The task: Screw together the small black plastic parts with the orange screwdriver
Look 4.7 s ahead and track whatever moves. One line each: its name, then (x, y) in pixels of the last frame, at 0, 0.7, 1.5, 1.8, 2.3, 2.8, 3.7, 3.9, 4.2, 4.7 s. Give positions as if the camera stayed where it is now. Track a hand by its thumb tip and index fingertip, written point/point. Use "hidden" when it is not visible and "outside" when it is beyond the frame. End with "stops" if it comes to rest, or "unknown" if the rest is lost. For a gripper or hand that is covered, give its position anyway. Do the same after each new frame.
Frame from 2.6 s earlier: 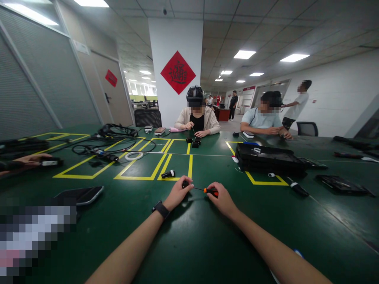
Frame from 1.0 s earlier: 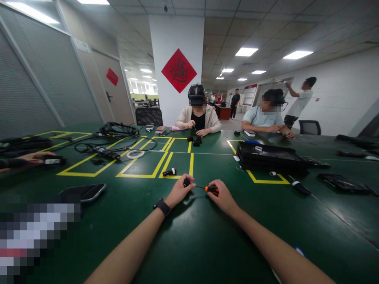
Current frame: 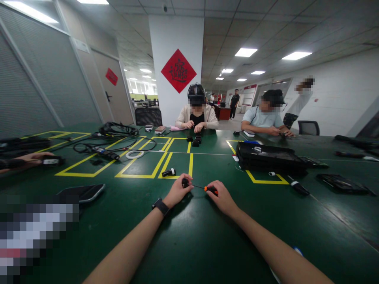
left hand: (193, 187)/(193, 180) (192, 182)/(192, 180) (192, 183)/(193, 181) (193, 183)/(193, 181) (189, 177)/(193, 181) (192, 182)/(193, 180) stops

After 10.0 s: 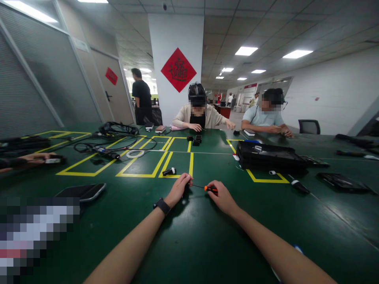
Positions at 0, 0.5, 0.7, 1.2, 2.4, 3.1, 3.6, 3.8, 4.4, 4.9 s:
orange screwdriver: (206, 188) (207, 187) (207, 186) (208, 187) (194, 197) (158, 220) stops
small black plastic part: (187, 185) (186, 186) (186, 186) (186, 182) (184, 181) (183, 184) (178, 180) (184, 178) (199, 171) (210, 180)
left hand: (189, 176)/(194, 180) (188, 175)/(192, 179) (188, 175)/(191, 179) (195, 183)/(193, 180) (193, 176)/(195, 173) (192, 181)/(193, 181) (188, 177)/(188, 178) (176, 168)/(182, 168) (188, 179)/(188, 174) (195, 190)/(193, 190)
right hand: (210, 192)/(208, 189) (211, 192)/(209, 188) (212, 191)/(209, 187) (212, 190)/(210, 187) (195, 199)/(193, 183) (68, 231)/(56, 210) (81, 212)/(80, 188) (166, 174)/(163, 166) (200, 172)/(197, 168) (213, 184)/(211, 174)

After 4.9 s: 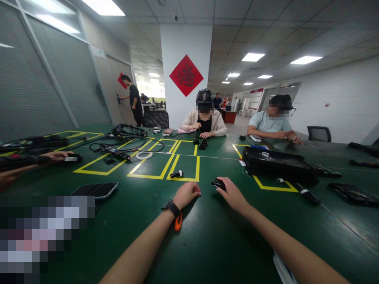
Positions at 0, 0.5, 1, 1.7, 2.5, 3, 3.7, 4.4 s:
small black plastic part: (219, 185) (275, 196) (289, 199) (307, 201) (308, 201) (308, 201) (308, 201) (302, 198)
left hand: (202, 194)/(200, 193) (201, 194)/(198, 192) (199, 193)/(198, 193) (198, 192)/(196, 193) (209, 195)/(210, 190) (212, 200)/(213, 192) (207, 196)/(207, 195) (205, 195)/(206, 195)
right hand: (220, 189)/(218, 179) (272, 198)/(276, 190) (287, 202)/(285, 194) (308, 204)/(307, 197) (246, 199)/(241, 195) (214, 201)/(211, 201) (250, 189)/(247, 188) (306, 196)/(302, 193)

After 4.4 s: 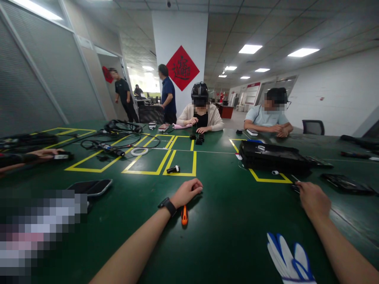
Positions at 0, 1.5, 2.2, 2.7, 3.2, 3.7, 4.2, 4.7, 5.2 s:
orange screwdriver: (185, 211) (185, 211) (185, 211) (203, 190) (215, 179) (218, 179) (209, 185) (208, 187) (211, 186)
small black plastic part: (297, 189) (301, 190) (305, 190) stops
small black plastic part with white label: (174, 170) (174, 170) (174, 170) (174, 170) (191, 181) (207, 181) (191, 182) stops
left hand: (202, 188)/(203, 188) (203, 188)/(202, 189) (199, 178)/(200, 180) (177, 172)/(172, 163) (194, 186)/(195, 177) (206, 180)/(207, 173) (193, 171)/(193, 175) (196, 175)/(194, 178) (199, 180)/(196, 182)
right hand: (300, 186)/(297, 184) (299, 191)/(298, 187) (242, 183)/(238, 181) (200, 205)/(198, 201) (209, 189)/(209, 182) (209, 183)/(211, 190) (211, 184)/(204, 191) (209, 190)/(206, 189) (212, 190)/(209, 188)

